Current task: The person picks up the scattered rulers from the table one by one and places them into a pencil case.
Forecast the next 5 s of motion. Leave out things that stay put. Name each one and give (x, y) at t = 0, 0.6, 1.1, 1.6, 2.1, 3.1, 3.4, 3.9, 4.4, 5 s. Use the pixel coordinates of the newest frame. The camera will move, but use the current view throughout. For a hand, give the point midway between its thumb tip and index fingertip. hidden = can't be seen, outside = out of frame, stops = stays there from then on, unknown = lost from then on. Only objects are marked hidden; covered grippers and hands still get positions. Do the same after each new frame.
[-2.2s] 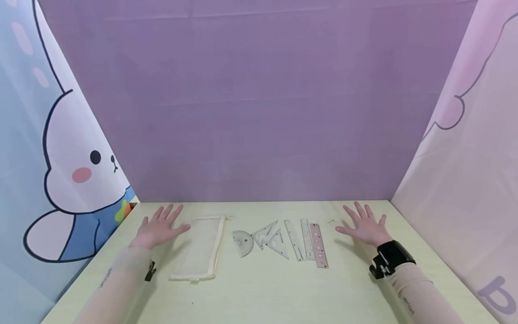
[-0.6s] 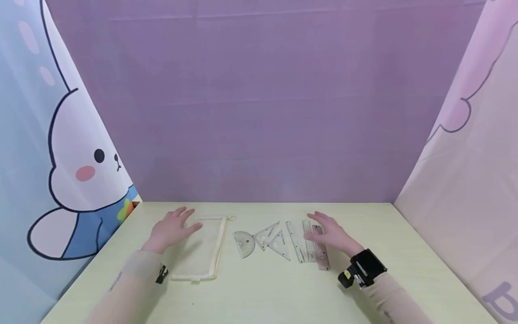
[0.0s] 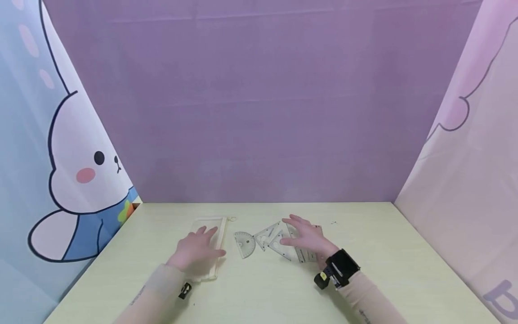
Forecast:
left hand: (218, 240) (212, 243) (206, 244) stops
right hand: (281, 230) (270, 233) (255, 234) (245, 241) (241, 245) (240, 244) (239, 242) (240, 235) (243, 231) (245, 233)

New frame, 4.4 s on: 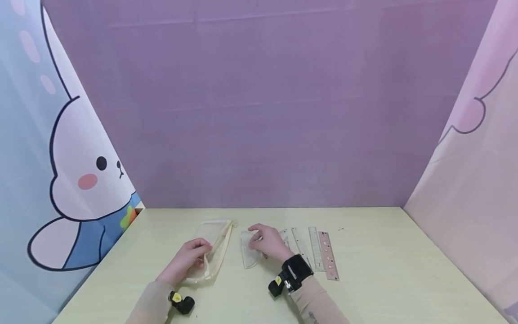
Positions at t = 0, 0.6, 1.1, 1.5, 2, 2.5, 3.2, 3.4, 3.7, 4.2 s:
clear semicircular protractor: (249, 248) (251, 247) (251, 245) (249, 246) (245, 246) (232, 245) (222, 245) (221, 244) (219, 244) hidden
right hand: (247, 238) (249, 239) (250, 239) (250, 236) (245, 237) (233, 239) (225, 243) (224, 243) (223, 241) (227, 239)

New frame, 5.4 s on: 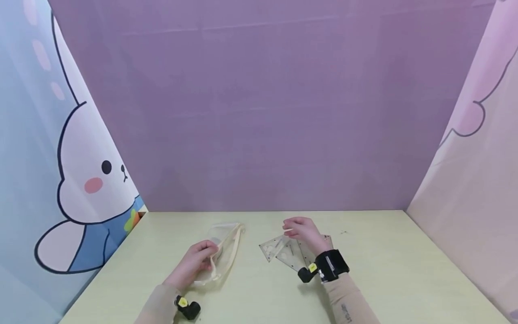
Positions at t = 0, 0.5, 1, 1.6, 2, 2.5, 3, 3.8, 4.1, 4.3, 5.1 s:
right hand: (284, 223) (285, 227) (282, 232) (278, 238) (274, 243) (268, 249) stops

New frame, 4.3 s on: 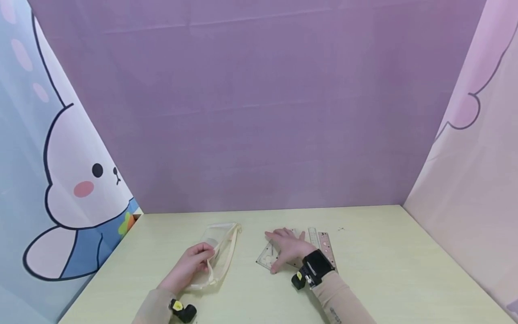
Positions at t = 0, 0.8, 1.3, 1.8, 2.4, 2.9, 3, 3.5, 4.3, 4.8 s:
clear narrow set square: (268, 257) (267, 256) (266, 258) (265, 260) (266, 255) (266, 249) (266, 248) (266, 245) stops
right hand: (267, 252) (264, 252) (263, 250) (261, 245) (264, 237) (264, 239) (263, 239) (266, 237) stops

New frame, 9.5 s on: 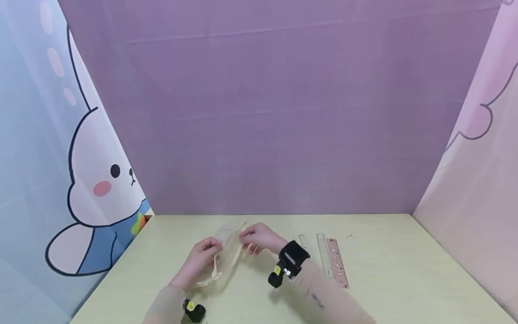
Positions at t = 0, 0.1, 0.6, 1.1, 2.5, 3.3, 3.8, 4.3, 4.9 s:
right hand: (238, 240) (245, 236) (279, 232) (291, 240) (294, 262) (288, 262) (288, 262) (287, 260) (284, 249)

